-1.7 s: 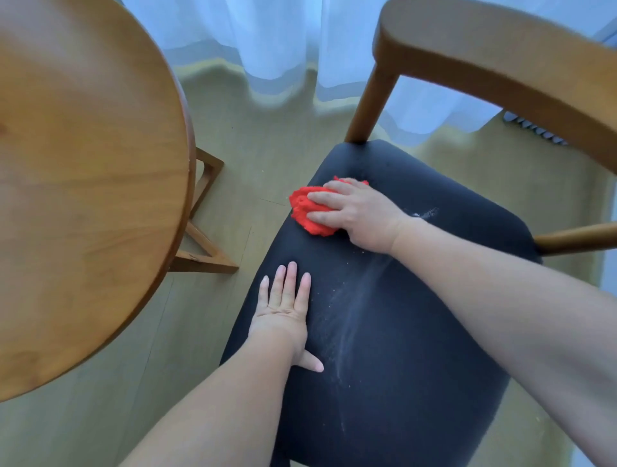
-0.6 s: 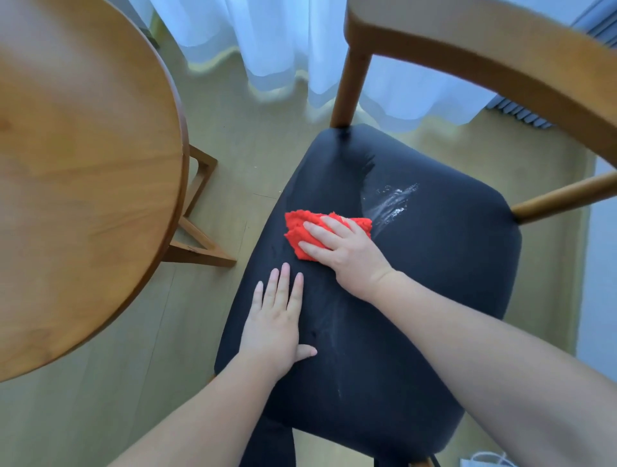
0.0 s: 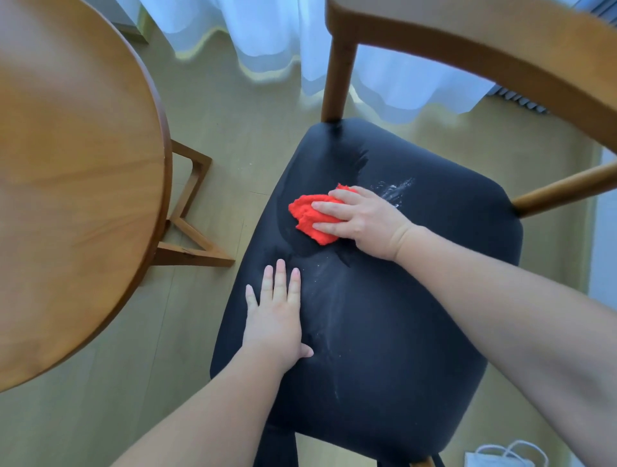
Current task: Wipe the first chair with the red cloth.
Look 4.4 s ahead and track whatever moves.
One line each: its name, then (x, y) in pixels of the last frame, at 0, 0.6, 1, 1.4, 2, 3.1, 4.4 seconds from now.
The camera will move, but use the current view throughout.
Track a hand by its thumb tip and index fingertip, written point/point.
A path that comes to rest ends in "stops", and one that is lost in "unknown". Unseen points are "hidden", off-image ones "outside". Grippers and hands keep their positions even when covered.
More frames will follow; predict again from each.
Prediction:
red cloth: (320, 214) (402, 130) (388, 154) (367, 248) (366, 256) (470, 170) (499, 206)
right hand: (346, 221)/(324, 224) (415, 149)/(388, 129) (407, 187)/(382, 159) (382, 276)/(354, 257) (379, 264)/(367, 267) (477, 198)/(462, 164) (508, 249)/(494, 202)

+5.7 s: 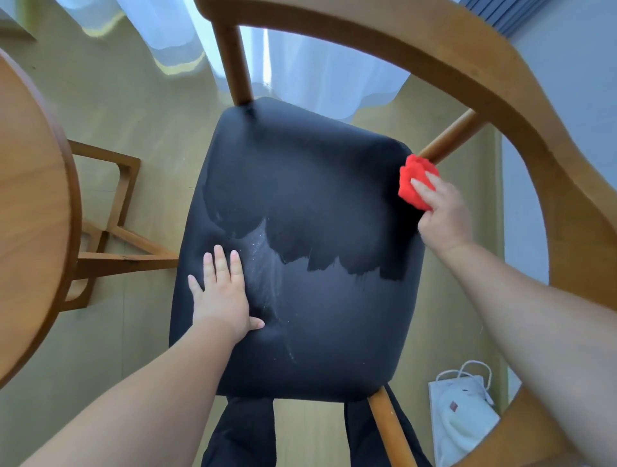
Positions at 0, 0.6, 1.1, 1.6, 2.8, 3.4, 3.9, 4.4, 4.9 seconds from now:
red cloth: (418, 182) (410, 229) (397, 252) (345, 268) (203, 210) (218, 226) (323, 285) (222, 256) (192, 241)
left hand: (265, 317)/(229, 250) (265, 316)/(228, 249) (264, 304)/(233, 261) (189, 444)/outside outside outside outside outside outside
right hand: (435, 213)/(416, 182) (418, 270)/(405, 227) (425, 288)/(391, 245) (399, 295)/(333, 261) (247, 204)/(200, 213) (257, 231)/(212, 240) (356, 289)/(315, 305) (263, 250)/(220, 257) (225, 251)/(184, 254)

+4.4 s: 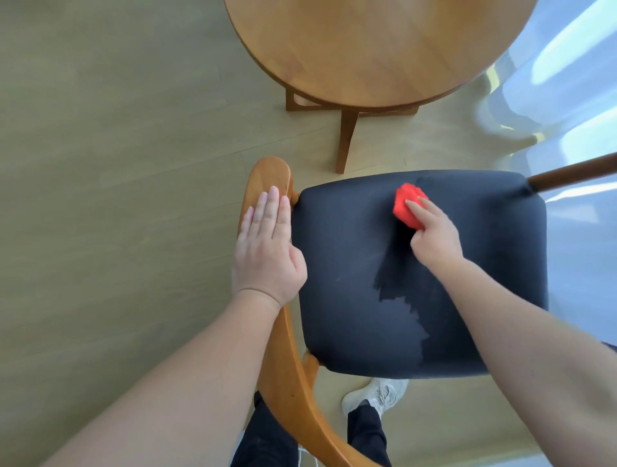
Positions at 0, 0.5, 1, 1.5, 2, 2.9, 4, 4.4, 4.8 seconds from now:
red cloth: (411, 206) (408, 180) (382, 240) (364, 277) (391, 176) (344, 278) (325, 240) (323, 264) (328, 196)
left hand: (287, 240)/(280, 198) (287, 239)/(280, 198) (288, 239)/(280, 198) (287, 240)/(280, 199) (289, 240)/(283, 198) (277, 234)/(276, 196) (273, 238)/(267, 200) stops
right hand: (426, 236)/(407, 205) (407, 206)/(393, 177) (384, 269)/(365, 236) (385, 295)/(357, 272) (399, 198)/(384, 166) (353, 303)/(324, 281) (328, 267)/(304, 246) (345, 271)/(317, 260) (332, 214)/(307, 198)

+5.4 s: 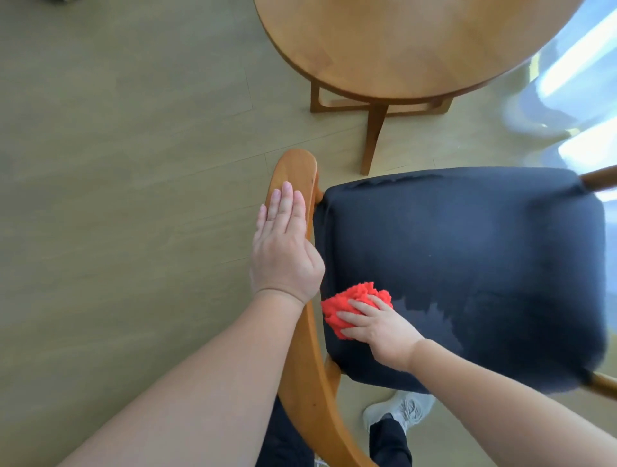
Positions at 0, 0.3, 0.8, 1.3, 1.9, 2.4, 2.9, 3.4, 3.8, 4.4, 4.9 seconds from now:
red cloth: (354, 309) (374, 321) (393, 323) (337, 299) (332, 257) (367, 360) (382, 351) (382, 317) (435, 384) (403, 280) (451, 379)
left hand: (297, 232)/(294, 190) (295, 234)/(292, 191) (286, 383)/(258, 353) (298, 393)/(265, 356) (298, 400)/(265, 361) (299, 401)/(267, 359) (300, 401)/(264, 360) stops
right hand: (368, 335)/(337, 331) (392, 341)/(355, 333) (425, 340)/(381, 331) (360, 312)/(320, 304) (341, 278)/(317, 273) (394, 387)/(368, 393) (415, 361)/(387, 372) (408, 338)/(377, 334) (475, 414)/(452, 413) (430, 299)/(391, 290) (486, 401)/(445, 402)

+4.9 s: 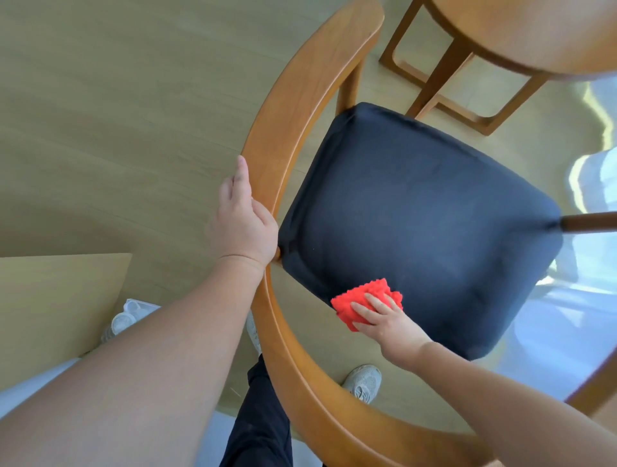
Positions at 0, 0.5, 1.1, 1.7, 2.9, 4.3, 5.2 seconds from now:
red cloth: (364, 303) (420, 237) (401, 295) (420, 307) (512, 361) (327, 67) (309, 87)
left hand: (249, 198)/(238, 155) (247, 198)/(236, 155) (247, 197)/(235, 155) (251, 201)/(239, 159) (528, 108)/(521, 178) (269, 39)/(288, 40) (238, 40)/(260, 44)
right hand: (382, 329)/(349, 317) (439, 261)/(411, 244) (417, 325)/(381, 300) (448, 328)/(410, 284) unknown

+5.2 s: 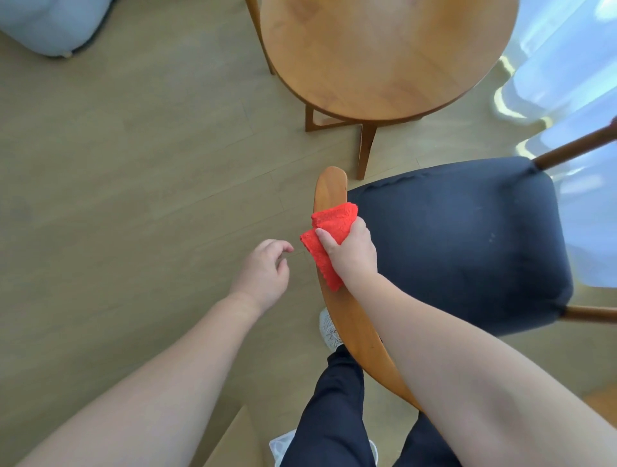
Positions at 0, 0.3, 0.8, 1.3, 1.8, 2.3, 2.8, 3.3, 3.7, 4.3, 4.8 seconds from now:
red cloth: (329, 241) (332, 263) (343, 311) (371, 361) (410, 396) (502, 439) (585, 444) (598, 433) (612, 416) outside outside
left hand: (280, 259)/(291, 248) (280, 270)/(291, 260) (288, 286)/(301, 276) (334, 289)/(346, 284) (371, 311)/(382, 301) (421, 316)/(434, 309) (448, 324)/(464, 319) (474, 320)/(490, 314) (493, 316)/(508, 313) (559, 295)/(570, 291) (553, 260)/(561, 254)
right hand: (319, 226)/(351, 222) (320, 252)/(349, 247) (329, 307)/(359, 288) (352, 367)/(378, 342) (398, 404)/(418, 381) (488, 450)/(508, 423) (575, 433)/outside (579, 420)/outside (588, 408)/outside outside outside

